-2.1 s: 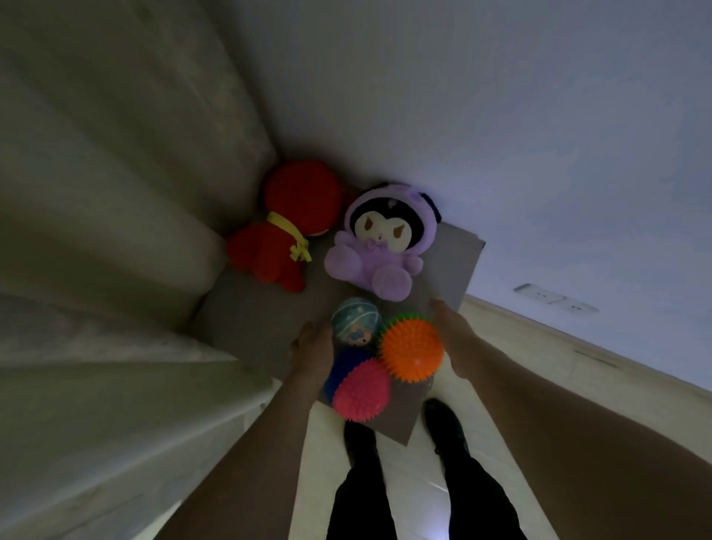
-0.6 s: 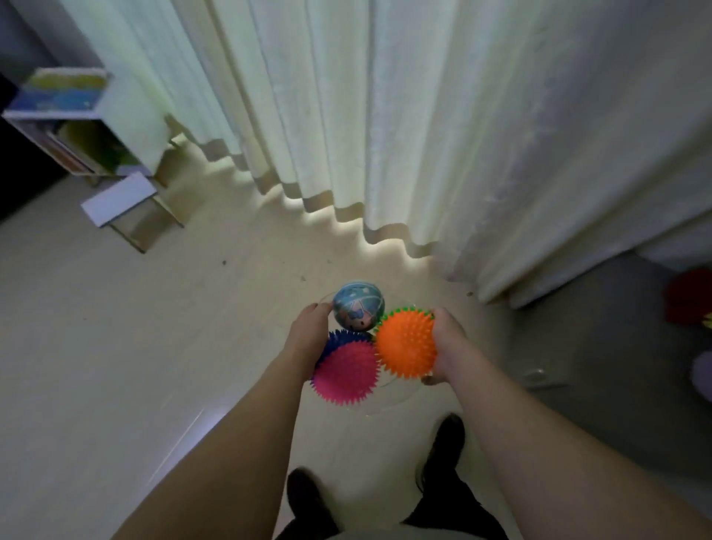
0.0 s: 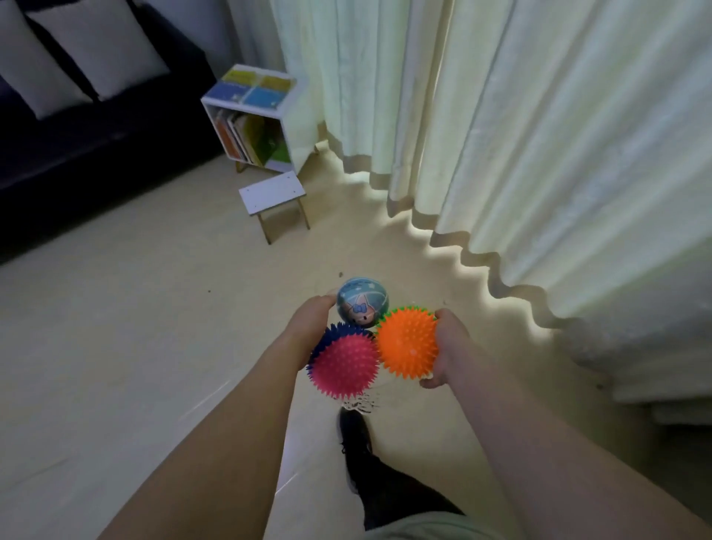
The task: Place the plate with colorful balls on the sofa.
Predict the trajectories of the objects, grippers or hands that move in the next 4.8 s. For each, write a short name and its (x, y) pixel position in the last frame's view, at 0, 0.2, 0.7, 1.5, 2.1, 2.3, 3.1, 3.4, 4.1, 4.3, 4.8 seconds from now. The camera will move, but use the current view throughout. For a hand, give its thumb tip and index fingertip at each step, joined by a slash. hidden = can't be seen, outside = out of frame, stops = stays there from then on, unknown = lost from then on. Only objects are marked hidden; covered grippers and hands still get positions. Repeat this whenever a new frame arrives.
glass plate with colorful balls: (369, 342) (281, 284) (84, 207) outside outside outside outside outside outside stops
left hand: (336, 293)/(337, 298) (246, 241)/(252, 253) (54, 176)/(77, 193) outside outside outside outside outside outside outside outside
right hand: (430, 315)/(415, 327) (339, 255)/(328, 269) (144, 177)/(137, 192) outside outside outside outside outside outside outside outside

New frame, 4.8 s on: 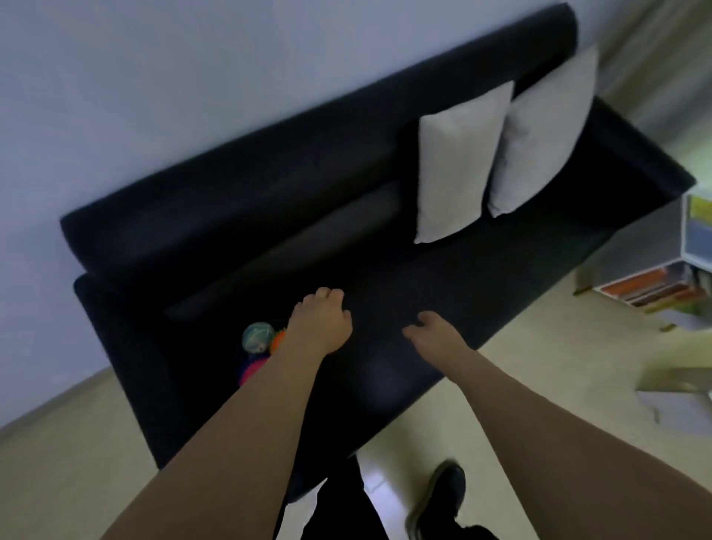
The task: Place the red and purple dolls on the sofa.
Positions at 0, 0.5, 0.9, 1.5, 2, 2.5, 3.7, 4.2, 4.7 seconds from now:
left hand: (347, 308)/(337, 290) (607, 410)/(594, 369) outside outside outside outside unknown
right hand: (404, 326)/(420, 314) (700, 473)/(702, 450) outside outside outside outside unknown

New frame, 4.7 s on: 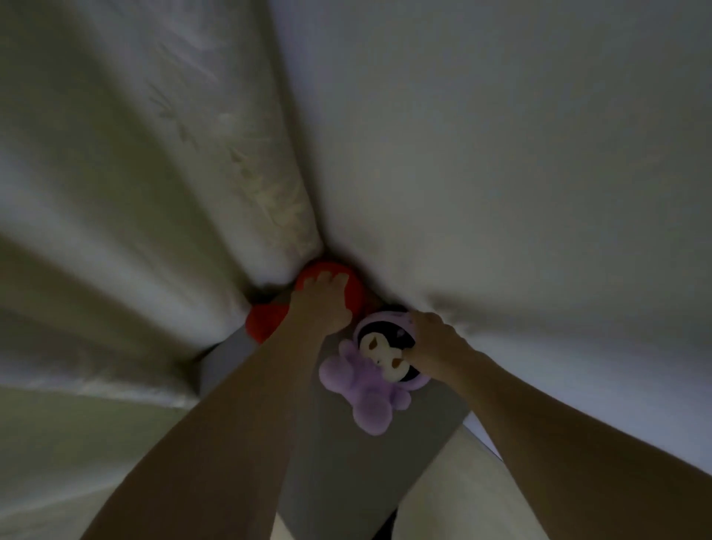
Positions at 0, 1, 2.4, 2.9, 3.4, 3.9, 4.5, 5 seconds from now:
red plush doll: (311, 298) (306, 407) hidden hidden hidden hidden hidden hidden
purple plush doll: (377, 367) (414, 454) hidden hidden hidden hidden hidden hidden
left hand: (352, 309)/(344, 275) (353, 412)/(301, 350) unknown
right hand: (403, 351)/(406, 312) (430, 439)/(418, 376) unknown

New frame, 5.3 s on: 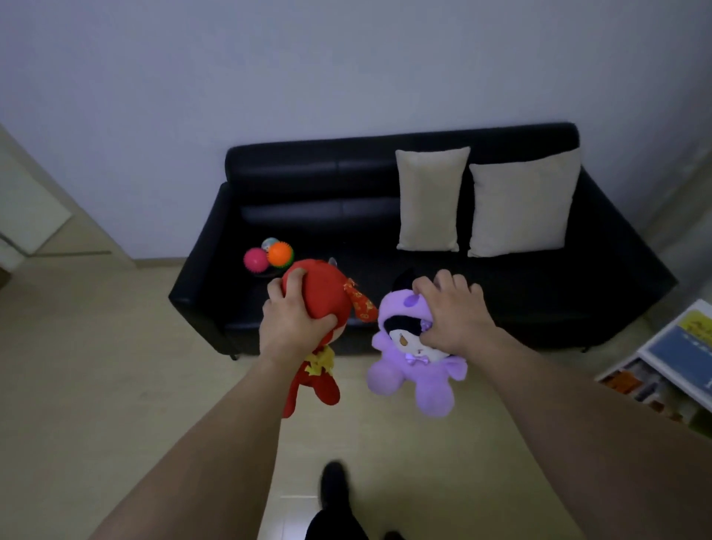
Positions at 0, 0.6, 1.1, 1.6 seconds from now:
red plush doll: (320, 330) (302, 198) (318, 178) (321, 207)
purple plush doll: (414, 350) (362, 210) (366, 170) (356, 204)
left hand: (335, 318)/(304, 270) (314, 189)/(295, 161) (326, 169)/(307, 149) (330, 201)/(313, 190)
right hand: (422, 328)/(415, 284) (369, 194)/(370, 170) (368, 161)/(364, 141) (357, 201)/(356, 186)

